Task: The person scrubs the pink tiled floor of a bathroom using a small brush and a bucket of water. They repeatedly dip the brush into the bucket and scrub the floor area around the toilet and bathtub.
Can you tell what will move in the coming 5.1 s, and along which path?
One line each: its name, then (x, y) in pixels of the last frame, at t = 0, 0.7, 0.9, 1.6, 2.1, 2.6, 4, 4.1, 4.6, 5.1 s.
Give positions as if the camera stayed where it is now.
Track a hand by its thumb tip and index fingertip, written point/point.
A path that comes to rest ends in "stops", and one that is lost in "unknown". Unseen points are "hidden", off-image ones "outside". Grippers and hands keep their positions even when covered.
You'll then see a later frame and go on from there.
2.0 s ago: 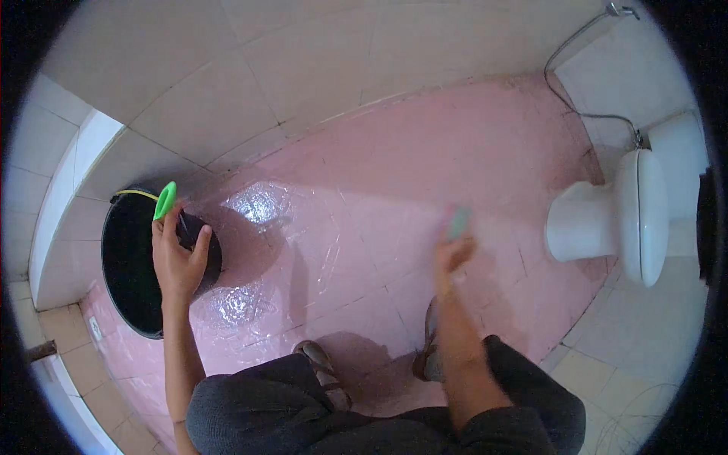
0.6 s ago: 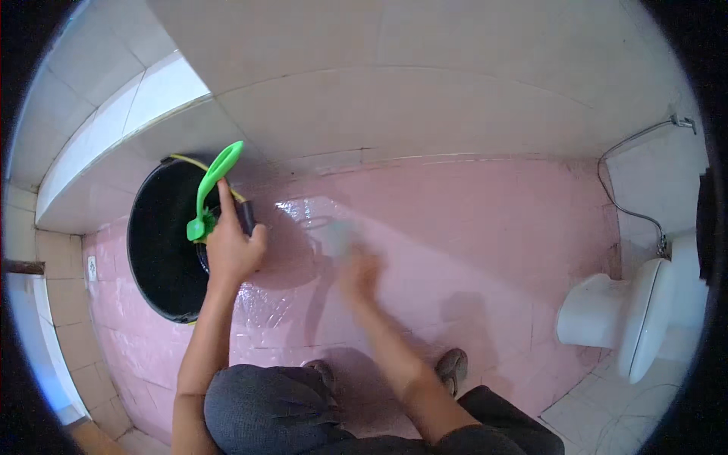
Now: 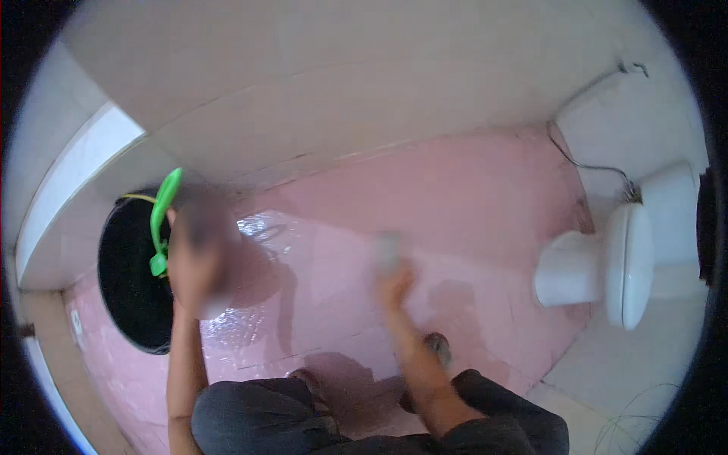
small green scrub brush with pink bristles: (389, 250) (543, 268) (483, 288) (389, 259) (471, 192) (513, 193) (377, 189) (289, 264) (399, 170) (315, 194)
black bucket with yellow handle: (148, 271) (254, 229) (279, 216) (233, 244) (194, 263) (210, 259) (148, 342) (143, 350) (138, 351) (143, 342)
left hand: (202, 248)/(162, 211) (331, 281)/(324, 211) (352, 266)/(345, 195) (280, 227)/(249, 175) (227, 228)/(189, 189) (235, 360)/(218, 326) (195, 353)/(183, 346) (188, 343)/(176, 339) (181, 351)/(174, 346) (181, 356)/(174, 350)
right hand: (375, 268)/(387, 265) (536, 278)/(554, 252) (475, 301)/(489, 278) (419, 263)/(423, 260) (464, 209)/(474, 205) (508, 184)/(524, 188) (363, 208)/(379, 193) (307, 278)/(313, 262) (374, 176)/(399, 171) (305, 222)/(318, 210)

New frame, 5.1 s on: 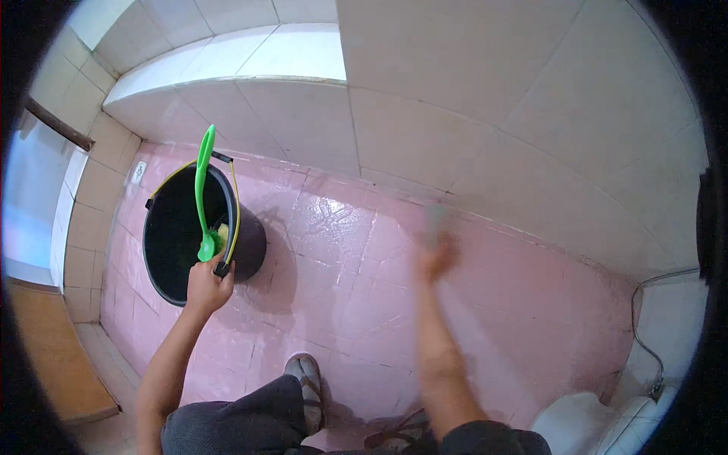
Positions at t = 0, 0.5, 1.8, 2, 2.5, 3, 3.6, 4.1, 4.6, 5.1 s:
small green scrub brush with pink bristles: (433, 222) (303, 324) (286, 388) (524, 415) (335, 281) (309, 253) (321, 389) (418, 389) (529, 402) (552, 422)
black bucket with yellow handle: (199, 233) (194, 246) (130, 282) (132, 288) (127, 288) (126, 287) (123, 291) (131, 286) (134, 288) (130, 293)
left hand: (226, 269)/(223, 260) (226, 313)/(230, 287) (186, 373)/(178, 344) (188, 381)/(179, 359) (185, 387)/(180, 362) (186, 390)/(182, 360) (188, 389)/(185, 366) (193, 384)/(189, 353) (191, 383)/(190, 355) (189, 393)/(186, 364)
right hand: (410, 240)/(426, 237) (321, 340)/(329, 324) (320, 416)/(339, 405) (495, 413)/(516, 417) (374, 317)/(394, 301) (343, 281)/(371, 254) (350, 416)/(377, 407) (403, 413)/(424, 410) (498, 399)/(514, 404) (543, 400)/(544, 414)

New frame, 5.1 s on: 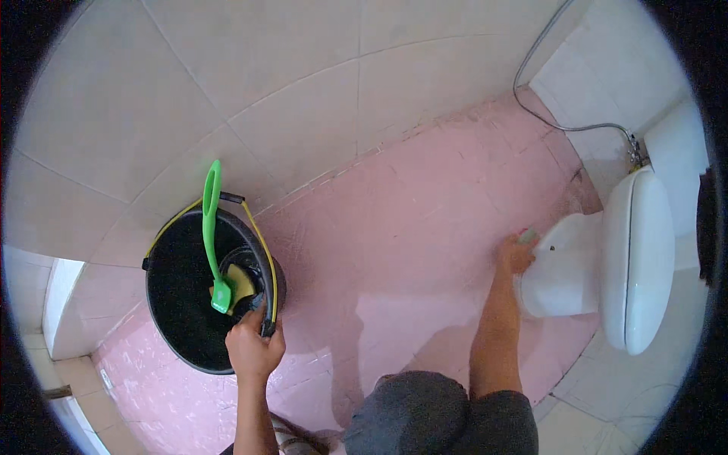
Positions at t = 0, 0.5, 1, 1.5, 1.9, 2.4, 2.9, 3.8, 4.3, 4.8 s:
small green scrub brush with pink bristles: (526, 238) (443, 193) (329, 316) (484, 235) (348, 294) (383, 252) (486, 208) (326, 232) (357, 312) (489, 351)
black bucket with yellow handle: (213, 289) (210, 291) (210, 291) (210, 291) (210, 291) (215, 280) (215, 286) (212, 290) (221, 274) (220, 277)
left hand: (276, 321)/(265, 305) (279, 336)/(249, 298) outside outside (242, 374)/(237, 333) (275, 235)/(217, 208) (268, 248)/(215, 214) (270, 245)/(214, 216) (279, 223)/(220, 206) (279, 224)/(219, 206)
right hand: (503, 227)/(516, 238) (429, 212)/(445, 200) (353, 319)/(355, 300) (474, 239)/(493, 211) (359, 311)/(377, 291) (386, 272)/(400, 269) (468, 210)/(483, 214) (342, 254)/(357, 239) (360, 329)/(376, 321) (468, 344)/(475, 354)

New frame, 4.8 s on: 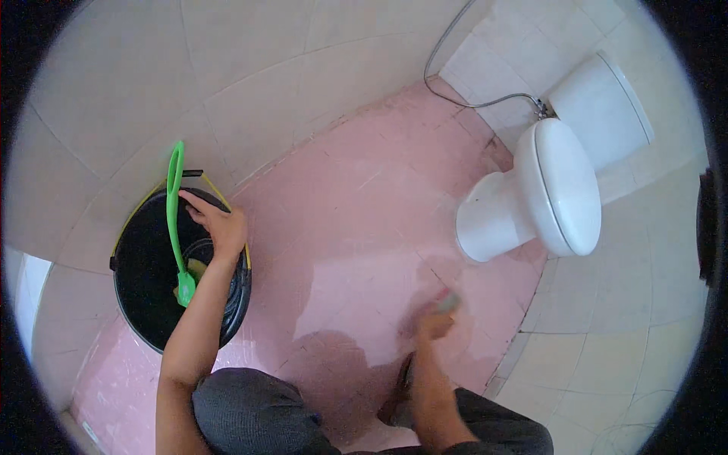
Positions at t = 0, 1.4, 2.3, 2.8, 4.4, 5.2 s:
small green scrub brush with pink bristles: (445, 304) (361, 282) (308, 303) (267, 327) (425, 193) (442, 176)
left hand: (233, 207)/(178, 195) (225, 214)/(172, 196) (232, 209)/(176, 196) (233, 208)/(174, 197) (228, 229)/(175, 201) (219, 239)/(173, 203)
right hand: (422, 302)/(432, 310) (350, 304)/(366, 296) (310, 326)/(321, 311) (281, 339)/(292, 319) (412, 197)/(427, 198) (422, 163)/(434, 170)

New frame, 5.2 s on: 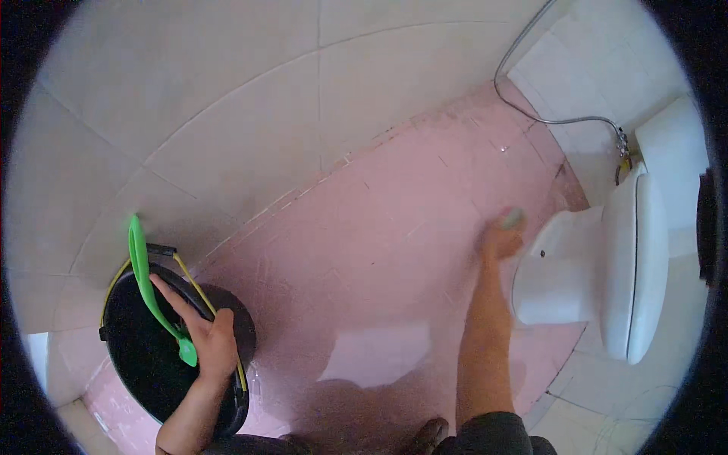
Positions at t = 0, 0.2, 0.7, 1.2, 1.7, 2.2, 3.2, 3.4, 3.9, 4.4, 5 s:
small green scrub brush with pink bristles: (510, 220) (320, 200) (499, 212) (476, 245) (332, 349) (299, 326) (494, 269) (461, 234) (456, 189) (334, 299) (281, 341)
black bucket with yellow handle: (176, 347) (176, 348) (173, 348) (171, 352) (172, 337) (178, 314) (180, 335) (179, 333) (178, 336) (176, 339) (185, 347)
long-handled green brush: (149, 296) (149, 296) (149, 296) (149, 296) (149, 296) (149, 296) (149, 296) (149, 296) (149, 296) (135, 312) (200, 272)
left hand: (216, 313)/(153, 274) (214, 311)/(152, 273) (226, 315)/(156, 276) (224, 302)/(152, 271) (216, 268)/(151, 252) (205, 240)/(151, 239) (212, 261)/(157, 261) (215, 265)/(158, 262) (222, 271)/(157, 265) (201, 254)/(131, 265) (209, 264)/(165, 241)
right hand: (488, 201)/(499, 208) (334, 227)/(352, 208) (473, 196)/(488, 204) (444, 256)/(465, 250) (338, 366)/(359, 350) (315, 346)/(331, 319) (469, 269)/(488, 271) (437, 240)/(456, 237) (439, 200)/(458, 199) (343, 321)/(358, 304) (306, 357)/(312, 331)

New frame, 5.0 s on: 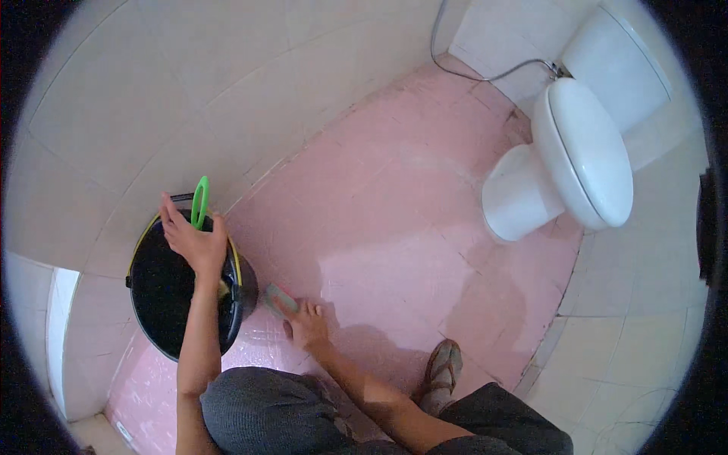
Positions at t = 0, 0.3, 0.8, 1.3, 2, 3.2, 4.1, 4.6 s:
small green scrub brush with pink bristles: (280, 301) (496, 282) (361, 295) (274, 323) (303, 275) (283, 284) (444, 208) (259, 222)
long-handled green brush: (200, 210) (211, 212) (207, 205) (206, 207) (203, 211) (205, 207) (205, 226) (200, 221)
left hand: (207, 213)/(175, 196) (221, 219)/(205, 203) (207, 215)/(187, 193) (213, 214)/(200, 193) (207, 218)/(198, 197) (204, 215)/(193, 198) (211, 220)/(204, 193) (204, 226)/(200, 203)
right hand: (304, 315)/(305, 288) (473, 277)/(488, 279) (349, 300)/(359, 290) (300, 329)/(308, 308) (324, 295)/(332, 270) (310, 302)/(313, 278) (421, 214)/(440, 209) (279, 224)/(280, 210)

